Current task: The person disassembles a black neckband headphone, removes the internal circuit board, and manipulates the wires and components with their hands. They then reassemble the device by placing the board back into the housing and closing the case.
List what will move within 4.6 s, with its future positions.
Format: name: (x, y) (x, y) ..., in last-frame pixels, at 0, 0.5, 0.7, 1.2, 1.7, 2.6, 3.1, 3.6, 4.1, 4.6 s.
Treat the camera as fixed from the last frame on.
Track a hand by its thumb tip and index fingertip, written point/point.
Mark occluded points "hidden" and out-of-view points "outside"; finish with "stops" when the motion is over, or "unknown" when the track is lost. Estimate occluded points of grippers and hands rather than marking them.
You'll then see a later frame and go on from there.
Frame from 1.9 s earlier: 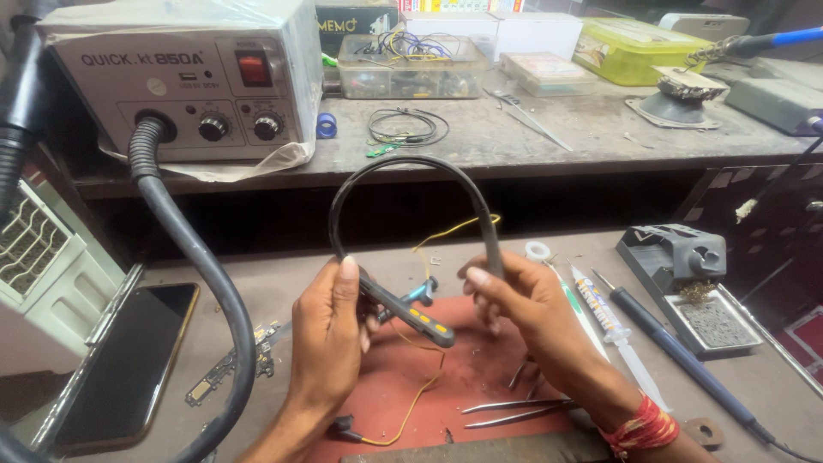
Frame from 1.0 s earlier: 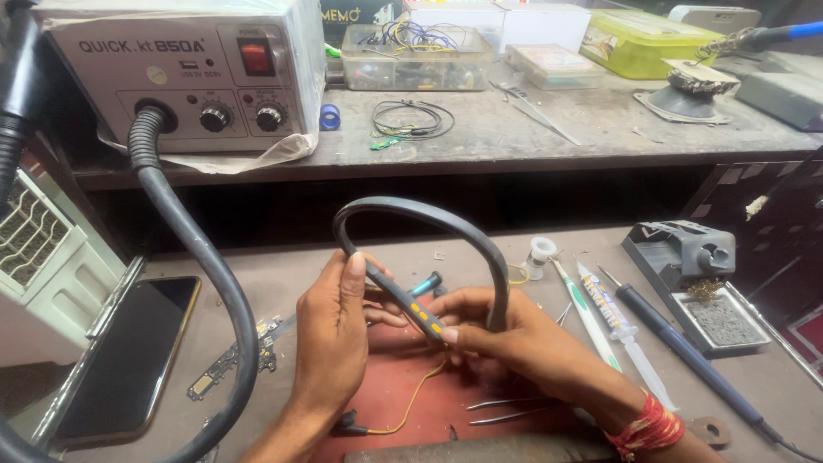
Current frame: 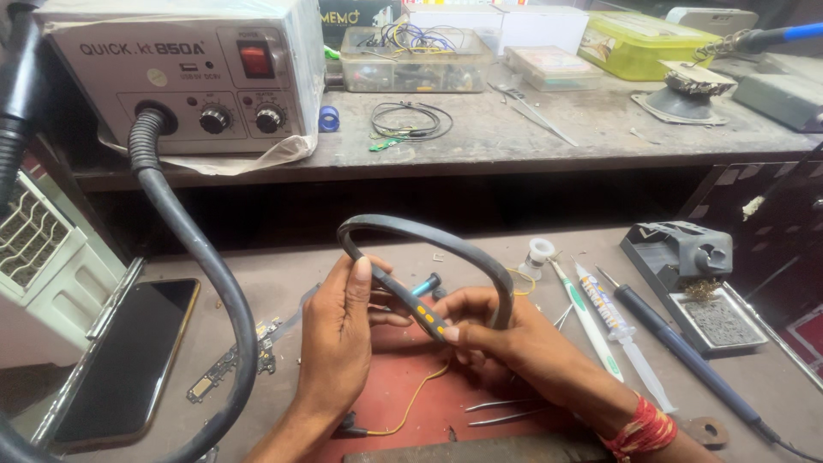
black neckband headphone: (406, 226) (410, 222) (447, 168) (460, 143) (453, 141) (430, 159) (421, 164) (419, 167) (424, 163) (425, 172)
left hand: (359, 260)/(393, 274) (379, 270)/(401, 266) (396, 278)/(416, 276) (404, 284)/(426, 286) (404, 288)/(414, 297) (404, 295)/(418, 299) (403, 293)/(418, 300) (404, 295)/(424, 301) (400, 294)/(417, 301) (392, 292)/(412, 264)
right hand: (448, 334)/(434, 324) (453, 335)/(437, 326) (457, 323)/(444, 320) (471, 322)/(440, 317) (466, 322)/(437, 331) (475, 326)/(443, 313) (478, 322)/(442, 309) (476, 324)/(437, 308) (475, 323)/(448, 302) (459, 330)/(466, 303)

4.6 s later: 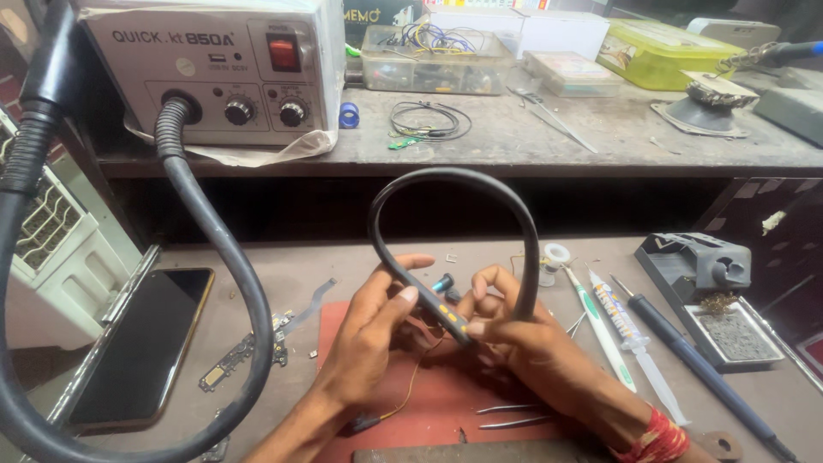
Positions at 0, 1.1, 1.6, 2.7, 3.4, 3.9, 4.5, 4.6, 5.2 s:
black neckband headphone: (447, 172) (369, 304) (305, 372) (301, 360) (296, 375) (296, 375) (416, 241) (434, 198) (447, 153)
left hand: (410, 290)/(429, 263) (411, 293)/(425, 277) (415, 286)/(429, 279) (410, 286)/(424, 282) (413, 287)/(430, 278) (414, 289)/(430, 282) (410, 279)/(438, 274) (400, 273)/(438, 271) (409, 276)/(434, 289)
right hand: (475, 330)/(482, 303) (460, 335)/(479, 310) (458, 337)/(481, 312) (457, 337)/(481, 311) (458, 339)/(485, 317) (458, 339)/(483, 321) (476, 328)/(491, 298) (480, 324)/(487, 301) (493, 319)/(464, 307)

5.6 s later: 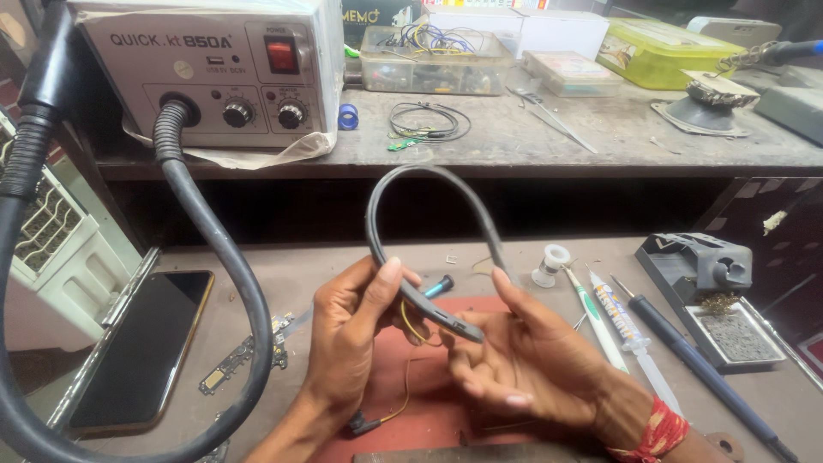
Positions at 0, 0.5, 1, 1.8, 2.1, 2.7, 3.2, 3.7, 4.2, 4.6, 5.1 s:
black neckband headphone: (419, 167) (404, 202) (412, 202) (423, 210) (427, 212) (458, 193) (475, 194) (467, 203) (483, 209) (497, 218) (482, 212)
left hand: (390, 266)/(418, 285) (399, 274)/(418, 302) (380, 264)/(415, 315) (391, 271)/(413, 323) (396, 273)/(412, 327) (396, 284)/(430, 297) (418, 300)/(433, 300) (417, 303)/(433, 303) (420, 322)/(432, 323) (424, 328)/(427, 339) (406, 313)/(432, 325)
right hand: (498, 267)/(447, 342) (461, 329)/(435, 349) (456, 348)/(423, 351) (451, 366)/(420, 365) (447, 373)/(419, 366) (452, 362)/(432, 350) (447, 361)/(434, 347) (448, 322)/(436, 334) (423, 295)/(417, 290) (415, 304)/(410, 295) (421, 300)/(411, 295)

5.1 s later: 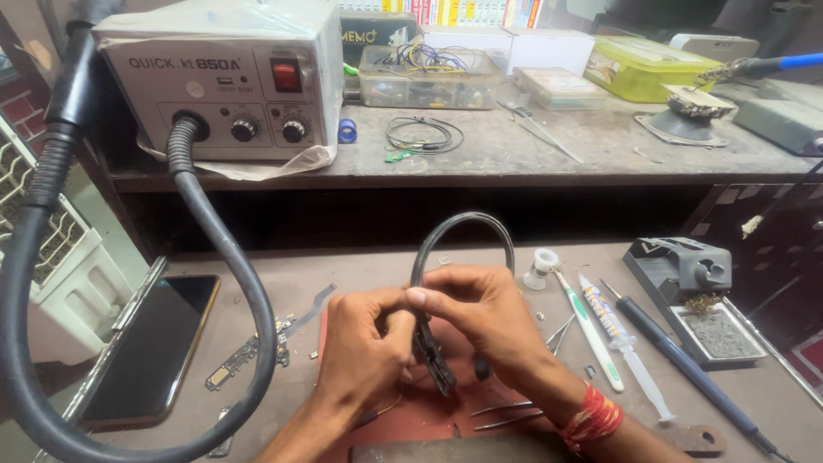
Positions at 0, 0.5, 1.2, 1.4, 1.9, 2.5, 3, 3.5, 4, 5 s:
black neckband headphone: (471, 216) (470, 223) (463, 232) (459, 234) (460, 239) (462, 240) (463, 244) (470, 244) (474, 239) (488, 236)
black plastic housing cover: hidden hidden (445, 347) (442, 351) (440, 360) (439, 358) (436, 355) (428, 342) (420, 340) (427, 332)
small green headphone circuit board: hidden hidden hidden (461, 353) (472, 340) (475, 337) (476, 336) (485, 333) (488, 328) (492, 320)
left hand: (402, 310)/(426, 322) (428, 309)/(444, 317) (435, 319)/(437, 316) (436, 318)/(441, 311) (435, 318)/(444, 306) (433, 316)/(445, 300) (435, 308)/(443, 296) (424, 302)/(433, 288) (408, 297)/(420, 286) (406, 303)/(416, 284)
right hand: (415, 298)/(406, 294) (436, 285)/(425, 290) (457, 270)/(445, 274) (458, 266)/(444, 269) (468, 261)/(446, 264) (475, 258)/(451, 259) (476, 255)/(454, 258) (483, 251)/(457, 254) (488, 247)/(459, 250) (500, 240)/(473, 240)

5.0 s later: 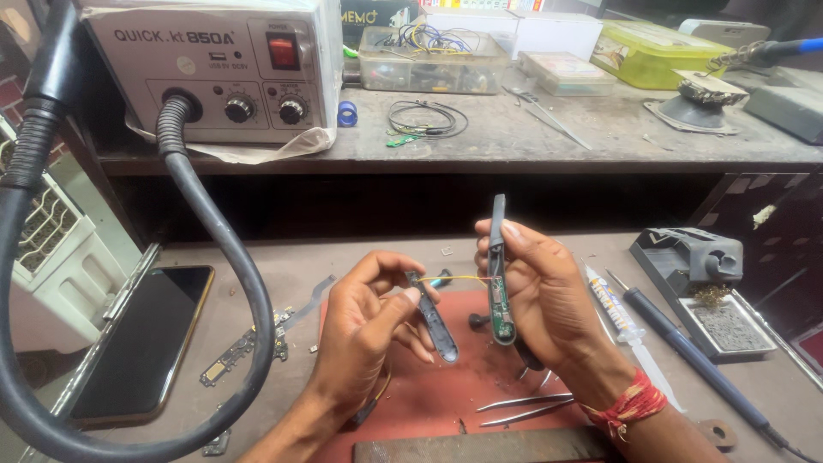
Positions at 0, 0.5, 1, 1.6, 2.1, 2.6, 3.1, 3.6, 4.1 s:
black neckband headphone: (498, 223) (503, 220) (505, 220) (492, 223) (487, 225) stops
black plastic housing cover: (435, 324) (429, 328) (427, 335) (432, 335) (418, 310) stops
small green headphone circuit board: (502, 311) (508, 309) (513, 307) (502, 317) (494, 322) (485, 322) (480, 319) stops
left hand: (412, 293)/(423, 273) (405, 293)/(416, 270) (414, 291)/(411, 286) (450, 325)/(434, 286) (478, 351)/(469, 310) (484, 357)/(471, 321) (483, 356)/(468, 338) (484, 357)/(449, 337) (475, 356)/(453, 345)
right hand: (511, 227)/(482, 227) (517, 223)/(487, 223) (518, 223)/(489, 224) (506, 231)/(476, 233) (500, 236)/(472, 235) (491, 242)/(470, 241) (486, 244)/(465, 245) (491, 240)/(466, 239) (492, 239)/(467, 235)

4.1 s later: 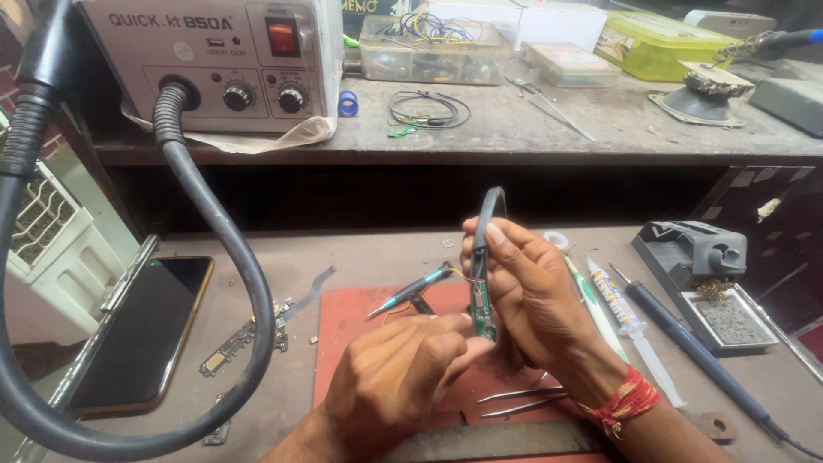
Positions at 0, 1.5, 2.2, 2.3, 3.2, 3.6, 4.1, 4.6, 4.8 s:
black neckband headphone: (485, 219) (486, 222) (485, 222) (485, 222) (484, 220) (486, 219) (494, 218) (499, 217) (506, 218)
small green headphone circuit board: (482, 310) (482, 311) (482, 310) (481, 311) (479, 301) (481, 293) (474, 289) (467, 287) (463, 286)
left hand: (478, 351)/(456, 340) (476, 346)/(467, 338) (474, 365)/(474, 345) (473, 362)/(472, 347) (473, 371)/(478, 332) (474, 356)/(477, 324) (453, 336)/(462, 312) (442, 329)/(450, 311) (440, 325)/(447, 308)
right hand: (495, 232)/(470, 229) (496, 233)/(473, 228) (495, 233)/(475, 230) (495, 235)/(473, 229) (492, 233)/(474, 232) (496, 229)/(473, 226) (506, 223)/(482, 222) (514, 220)/(488, 218) (521, 216)/(495, 214)

